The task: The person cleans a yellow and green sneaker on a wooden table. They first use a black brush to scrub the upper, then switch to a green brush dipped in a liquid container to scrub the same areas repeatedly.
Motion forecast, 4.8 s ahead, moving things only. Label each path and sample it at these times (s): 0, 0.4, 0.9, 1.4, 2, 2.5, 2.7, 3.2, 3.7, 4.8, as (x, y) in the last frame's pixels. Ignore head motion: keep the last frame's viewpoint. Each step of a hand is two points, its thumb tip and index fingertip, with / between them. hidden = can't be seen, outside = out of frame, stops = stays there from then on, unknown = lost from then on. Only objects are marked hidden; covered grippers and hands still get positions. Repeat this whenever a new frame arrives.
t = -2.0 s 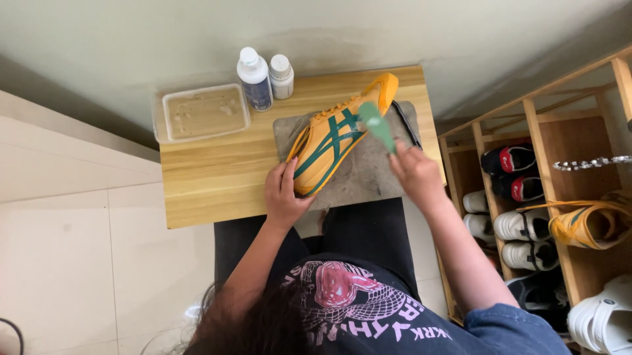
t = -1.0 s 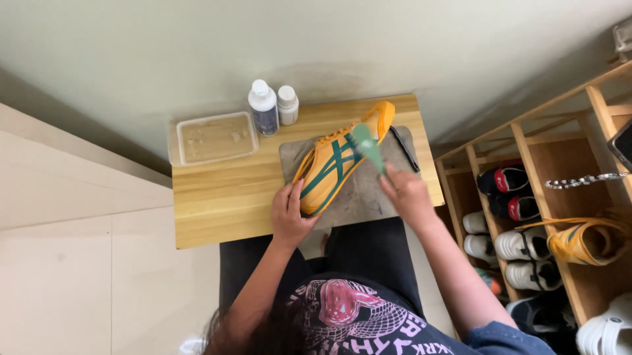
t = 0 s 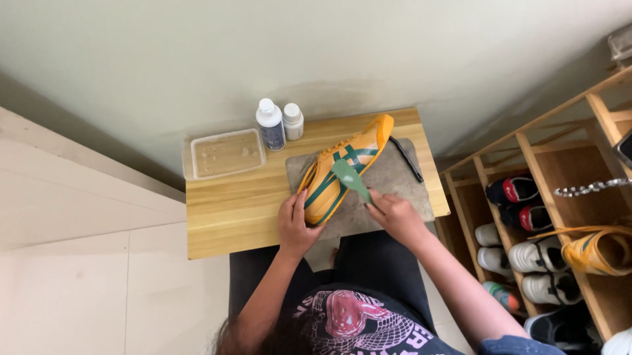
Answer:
green brush: (353, 180) (364, 168) (368, 167) (393, 147) (370, 163) (346, 188) (360, 174) (368, 163) (347, 189) (375, 160)
right hand: (372, 203)/(373, 195) (378, 196)/(381, 185) (381, 192)/(385, 180) (396, 182)/(401, 170) (375, 199)/(379, 185) (365, 209)/(366, 196) (370, 200)/(371, 190) (371, 198)/(373, 185) (363, 211)/(364, 200) (379, 197)/(381, 182)

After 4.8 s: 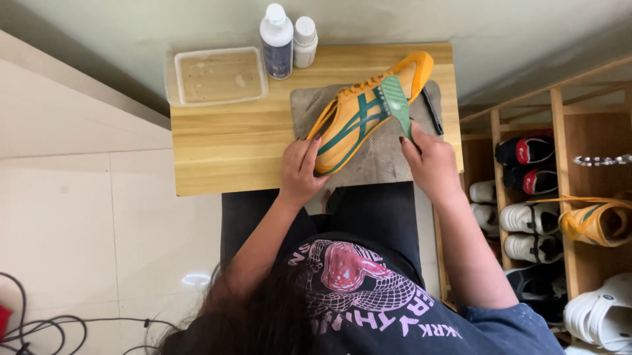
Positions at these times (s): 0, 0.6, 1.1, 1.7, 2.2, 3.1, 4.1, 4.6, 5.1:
green brush: (399, 105) (409, 105) (377, 116) (382, 105) (421, 95) (369, 128) (368, 126) (406, 101) (438, 105)
right hand: (396, 149)/(400, 132) (409, 147)/(414, 134) (391, 147)/(397, 130) (387, 139)/(394, 122) (410, 139)/(419, 119) (378, 159)/(383, 142) (376, 156)/(380, 137) (398, 144)/(406, 124) (427, 138)/(435, 121)

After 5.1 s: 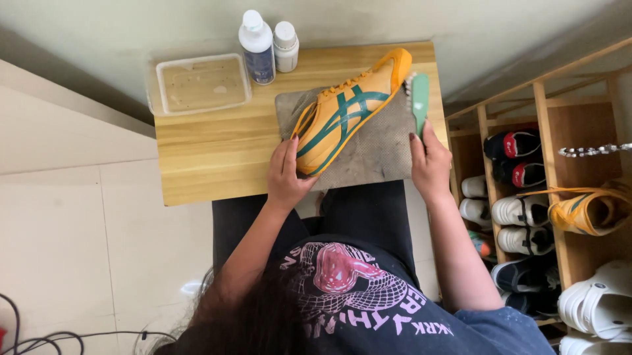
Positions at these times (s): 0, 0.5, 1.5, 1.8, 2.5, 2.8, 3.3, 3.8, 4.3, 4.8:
green brush: (420, 104) (383, 124) (386, 123) (386, 123) (386, 123) (386, 123) (386, 123) (386, 123) (386, 123) (380, 129)
right hand: (412, 136)/(420, 120) (380, 144)/(391, 132) (388, 150)/(390, 148) (363, 163)/(371, 140) (381, 153)/(388, 142) (404, 140)/(414, 127) (379, 124)/(378, 118) (376, 142)/(371, 137) (442, 156)/(455, 152) (374, 150)/(384, 151)

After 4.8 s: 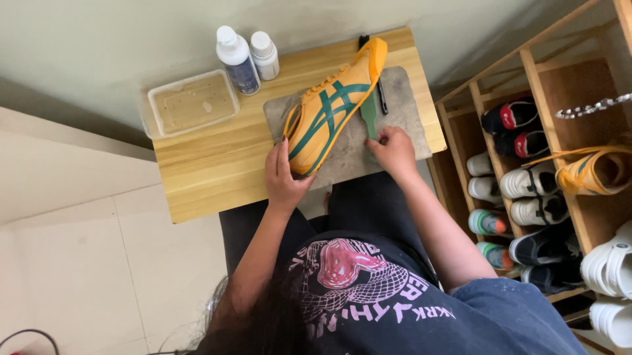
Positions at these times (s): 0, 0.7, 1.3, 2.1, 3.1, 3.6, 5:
green brush: (369, 118) (337, 131) (347, 120) (351, 114) (322, 150) (339, 116) (319, 154)
left hand: (316, 160)/(285, 139) (315, 165)/(290, 143) (320, 169)/(305, 152) (318, 167)/(301, 148) (312, 163)/(280, 140) (314, 162)/(279, 139) (313, 162)/(272, 138)
right hand: (367, 140)/(378, 140) (375, 139)/(370, 146) (382, 133)/(376, 139) (380, 136)/(372, 140) (352, 156)/(347, 156) (363, 137)/(356, 138) (351, 156)/(346, 155)

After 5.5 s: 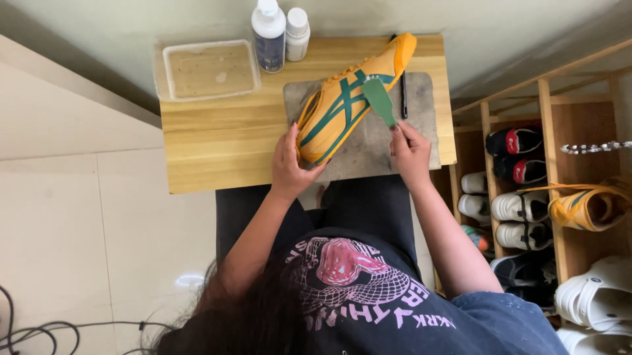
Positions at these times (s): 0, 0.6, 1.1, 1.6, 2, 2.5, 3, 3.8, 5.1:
yellow and green sneaker: (350, 101) (353, 103) (351, 101) (363, 99) (364, 98) (363, 97) (360, 98) (345, 113) (347, 104)
green brush: (381, 104) (380, 101) (374, 95) (232, 70) (197, 76) (206, 82) (213, 74) (295, 76) (356, 119)
left hand: (327, 154)/(295, 124) (326, 157)/(298, 128) (326, 157)/(297, 128) (331, 160)/(318, 138) (329, 159)/(317, 139) (328, 158)/(318, 138) (328, 157)/(317, 138) (330, 159)/(311, 137) (329, 156)/(298, 130)
right hand: (391, 134)/(383, 136) (392, 131)/(386, 131) (391, 120)/(384, 119) (265, 76)/(262, 79) (221, 76)/(224, 73) (228, 76)/(234, 70) (235, 73)/(241, 68) (332, 80)/(325, 85) (375, 142)/(372, 150)

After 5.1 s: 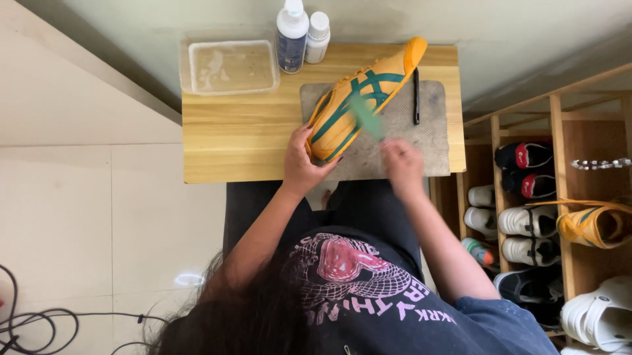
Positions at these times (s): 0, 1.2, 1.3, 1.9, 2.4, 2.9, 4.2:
green brush: (368, 118) (364, 131) (362, 134) (368, 128) (364, 138) (376, 131) (386, 104)
left hand: (340, 153)/(312, 125) (340, 151)/(311, 124) (340, 152)/(311, 124) (339, 153)/(311, 125) (339, 153)/(311, 125) (338, 152)/(310, 124) (342, 156)/(320, 136)
right hand: (386, 142)/(383, 150) (389, 145)/(385, 154) (386, 148)/(383, 156) (390, 144)/(387, 151) (389, 149)/(387, 153) (397, 149)/(392, 158) (399, 136)/(395, 139)

